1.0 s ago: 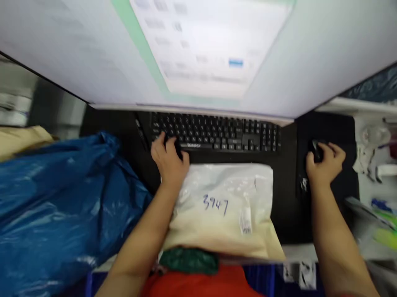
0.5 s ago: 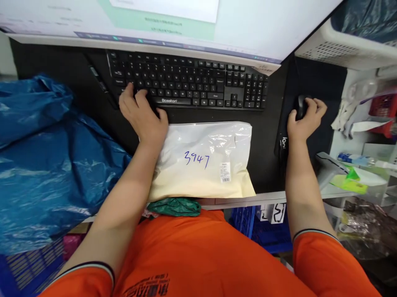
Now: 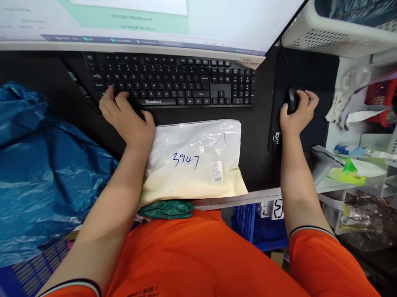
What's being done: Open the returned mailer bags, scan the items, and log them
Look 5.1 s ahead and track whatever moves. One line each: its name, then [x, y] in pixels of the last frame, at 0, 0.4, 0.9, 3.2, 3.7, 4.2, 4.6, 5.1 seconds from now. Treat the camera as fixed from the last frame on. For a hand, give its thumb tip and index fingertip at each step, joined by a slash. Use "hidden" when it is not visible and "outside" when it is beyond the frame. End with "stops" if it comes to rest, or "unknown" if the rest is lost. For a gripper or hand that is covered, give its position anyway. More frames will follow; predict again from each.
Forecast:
black computer mouse: [292, 100] [293, 99] [292, 100] hidden hidden [283, 106] [288, 101] [288, 101]
left hand: [149, 111]/[147, 108] [149, 108]/[142, 102] [137, 109]/[121, 90] [128, 113]/[114, 93] [129, 113]/[115, 93] [128, 112]/[115, 92] stops

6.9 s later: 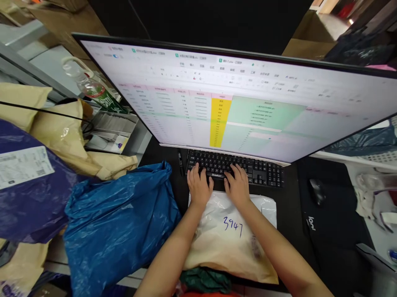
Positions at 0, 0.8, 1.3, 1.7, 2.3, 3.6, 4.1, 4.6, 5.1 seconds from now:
right hand: [227, 178]/[224, 172] [220, 174]/[217, 167] [222, 170]/[222, 162] [218, 170]/[218, 160] [221, 175]/[220, 164] [223, 177]/[221, 169] [217, 169]/[218, 161] [223, 175]/[224, 163] [242, 179]/[246, 169]

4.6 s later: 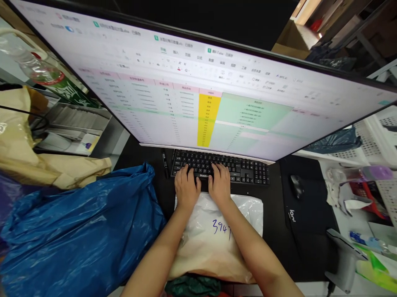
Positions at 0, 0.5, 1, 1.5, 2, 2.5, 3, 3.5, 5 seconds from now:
left hand: [196, 178]/[193, 168] [195, 178]/[192, 169] [196, 178]/[193, 169] [183, 217]/[179, 203] [195, 218]/[192, 206] [233, 253]/[236, 232] [232, 253]/[234, 232] [231, 253]/[235, 230] [199, 176]/[196, 165]
right hand: [211, 176]/[212, 164] [231, 180]/[234, 170] [292, 191]/[302, 182] [291, 189]/[295, 180] [290, 189]/[292, 181] [291, 189]/[295, 180] [291, 189]/[295, 179] [292, 189]/[295, 179] [286, 188]/[290, 180]

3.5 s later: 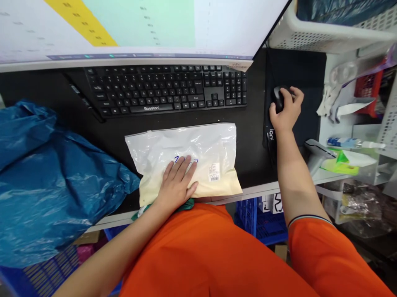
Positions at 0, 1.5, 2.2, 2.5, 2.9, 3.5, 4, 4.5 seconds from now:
left hand: [196, 181]/[197, 162] [125, 107]/[116, 92] [108, 115]/[91, 100] [108, 116]/[92, 102] [109, 116]/[90, 104] [117, 115]/[89, 104] [115, 116]/[91, 105] [110, 115]/[89, 104]
right hand: [273, 105]/[281, 90] [263, 103]/[269, 88] [159, 113]/[152, 98] [153, 106]/[150, 97] [175, 93]/[181, 74] [167, 96]/[169, 78] [167, 105]/[161, 99] [162, 117]/[158, 102]

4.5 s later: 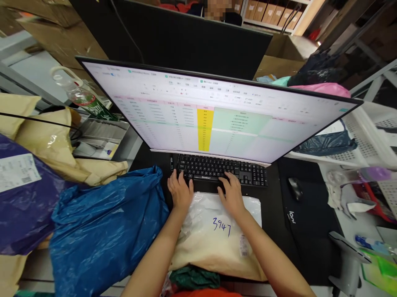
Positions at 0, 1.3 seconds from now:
right hand: [220, 186]/[219, 178] [289, 192]/[292, 183]

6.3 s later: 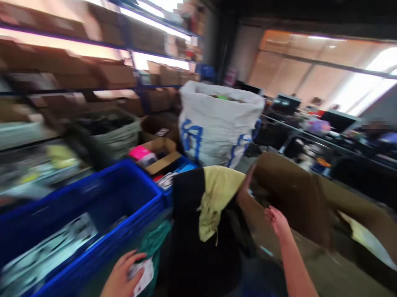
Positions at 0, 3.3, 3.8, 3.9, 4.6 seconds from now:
left hand: [144, 266]/[146, 257] outside unknown

